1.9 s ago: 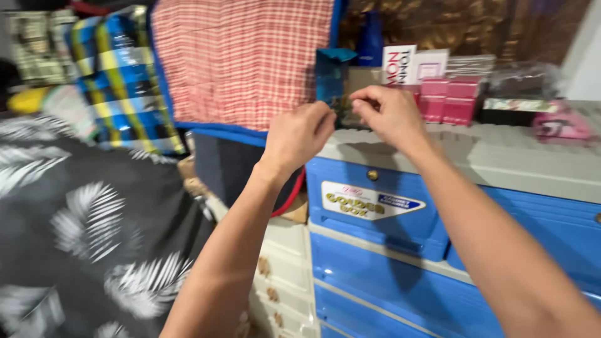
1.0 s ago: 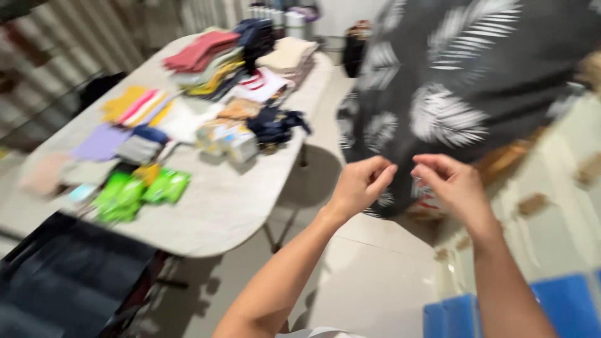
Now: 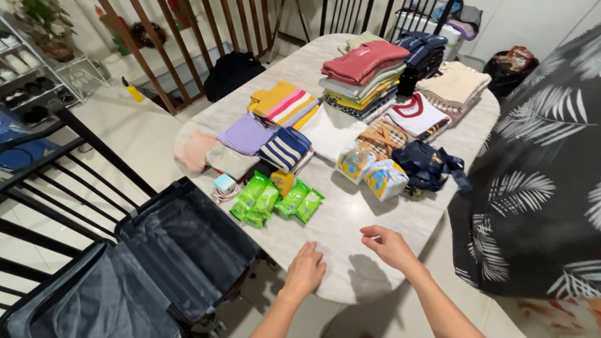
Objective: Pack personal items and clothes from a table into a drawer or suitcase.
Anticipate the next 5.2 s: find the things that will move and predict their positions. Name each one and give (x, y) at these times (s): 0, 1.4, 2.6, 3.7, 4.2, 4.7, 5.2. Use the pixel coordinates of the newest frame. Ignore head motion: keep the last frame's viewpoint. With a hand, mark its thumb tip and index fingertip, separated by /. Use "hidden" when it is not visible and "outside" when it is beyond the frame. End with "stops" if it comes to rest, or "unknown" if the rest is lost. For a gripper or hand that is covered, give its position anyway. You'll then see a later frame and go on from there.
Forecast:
white, yellow and blue soft pack: (385, 179) (361, 226) (538, 288) hidden hidden hidden hidden
left hand: (324, 265)/(320, 256) (338, 220)/(334, 212) (524, 285)/(519, 263) unknown
right hand: (364, 240)/(362, 232) (367, 223)/(355, 199) (584, 302)/(589, 276) unknown

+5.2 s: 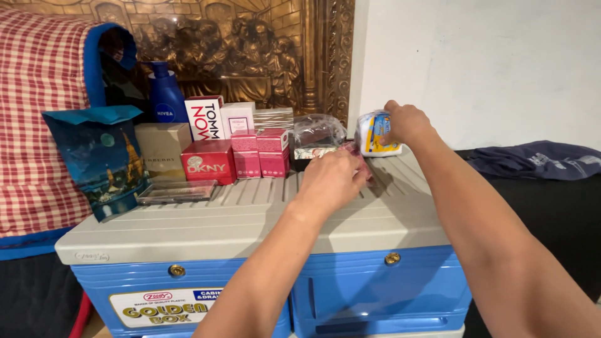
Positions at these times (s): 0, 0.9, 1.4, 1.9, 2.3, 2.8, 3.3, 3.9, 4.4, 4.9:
white, yellow and blue soft pack: (378, 133) (381, 132) (393, 128) stops
left hand: (364, 173)/(359, 172) (360, 171)/(355, 171) (382, 182)/(379, 168) outside unknown
right hand: (381, 146)/(389, 111) (395, 155)/(420, 108) (418, 194)/(419, 164) outside unknown

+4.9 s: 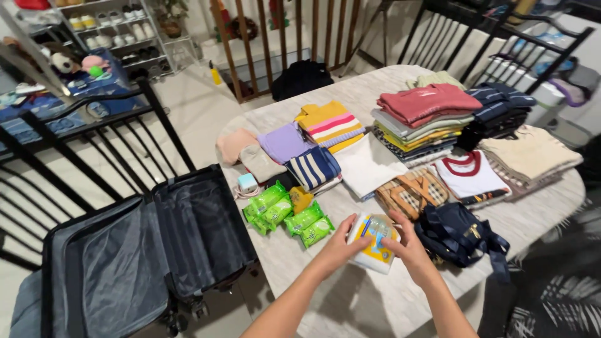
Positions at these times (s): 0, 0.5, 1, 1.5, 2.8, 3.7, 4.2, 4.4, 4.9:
white and yellow soft pack with round sticker: (375, 241) (418, 289) outside hidden hidden hidden hidden hidden hidden
left hand: (366, 239)/(352, 216) (408, 292)/(404, 248) outside unknown
right hand: (384, 240)/(393, 213) (421, 312)/(452, 276) outside unknown

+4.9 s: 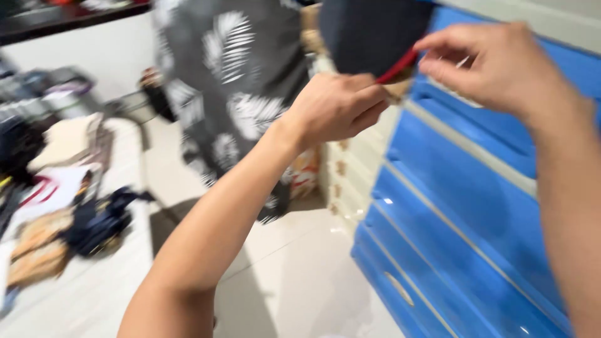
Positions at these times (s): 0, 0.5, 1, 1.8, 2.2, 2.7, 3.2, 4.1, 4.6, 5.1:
green wipes packet: outside outside outside outside outside outside outside outside outside (10, 315)
green wipes packet: outside outside outside outside outside outside outside outside outside (20, 282)
left hand: (384, 109)/(373, 104) (132, 195)/(129, 190) outside outside outside outside outside outside outside (6, 313)/(19, 307)
right hand: (430, 70)/(428, 46) (180, 164)/(174, 156) (69, 287)/(65, 283) outside outside outside outside outside outside (15, 268)/(8, 282)

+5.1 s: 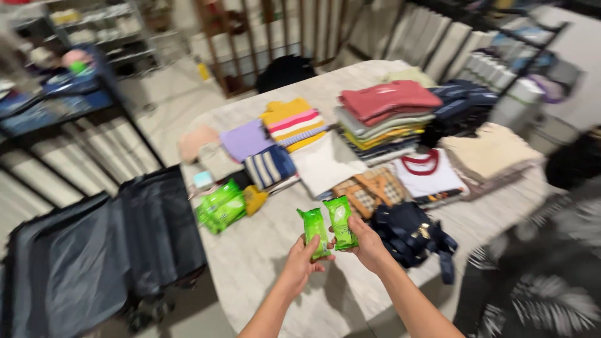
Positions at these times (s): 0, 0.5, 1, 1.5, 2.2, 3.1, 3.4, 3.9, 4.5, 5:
green wipes packet: (315, 233) (352, 269) outside hidden hidden hidden hidden hidden hidden hidden
green wipes packet: (341, 223) (376, 268) outside hidden hidden hidden hidden hidden hidden hidden
left hand: (316, 237)/(321, 234) (344, 265)/(359, 251) outside unknown
right hand: (351, 218)/(340, 213) (370, 278)/(374, 254) outside unknown

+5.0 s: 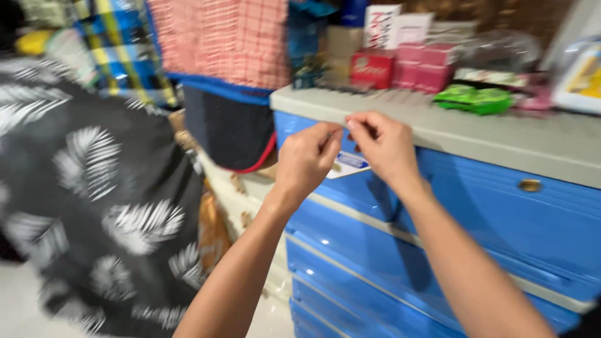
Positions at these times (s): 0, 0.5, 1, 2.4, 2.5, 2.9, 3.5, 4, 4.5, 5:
left hand: (339, 134)/(338, 127) (182, 316)/(183, 308) outside unknown
right hand: (351, 123)/(349, 120) (203, 272)/(199, 268) outside outside outside outside outside outside outside outside

